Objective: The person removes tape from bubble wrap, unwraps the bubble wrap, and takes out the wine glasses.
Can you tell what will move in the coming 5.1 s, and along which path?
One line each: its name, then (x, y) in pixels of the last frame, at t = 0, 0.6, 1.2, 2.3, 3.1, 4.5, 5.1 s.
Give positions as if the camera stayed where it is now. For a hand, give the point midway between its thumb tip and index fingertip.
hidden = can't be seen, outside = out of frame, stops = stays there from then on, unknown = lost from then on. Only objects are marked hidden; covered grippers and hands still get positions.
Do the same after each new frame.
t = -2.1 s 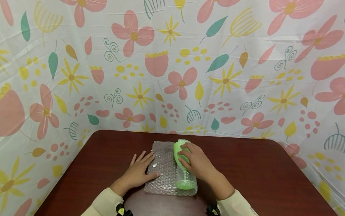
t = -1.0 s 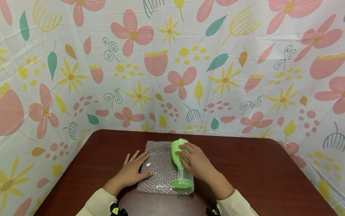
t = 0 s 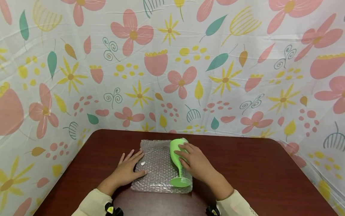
green plastic wine glass: (178, 162) (178, 161) (178, 162) (178, 161) (181, 161) (188, 162) (191, 162)
right hand: (183, 157) (182, 157) (182, 157) (182, 157) (184, 156) (192, 158) (196, 158)

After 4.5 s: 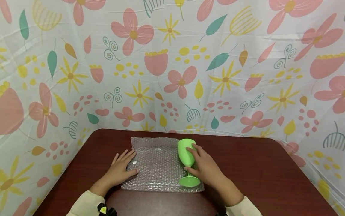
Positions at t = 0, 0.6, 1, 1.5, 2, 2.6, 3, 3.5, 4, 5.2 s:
green plastic wine glass: (188, 161) (190, 161) (192, 161) (192, 161) (192, 161) (194, 160) (196, 159) (197, 158) (200, 152) (213, 137)
right hand: (192, 158) (196, 157) (200, 158) (200, 161) (200, 172) (202, 171) (203, 170) (205, 169) (205, 164) (214, 149)

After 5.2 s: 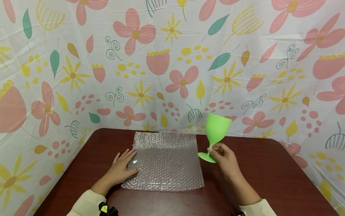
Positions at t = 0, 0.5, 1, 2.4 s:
green plastic wine glass: (215, 137) (221, 139) (223, 142) (220, 146)

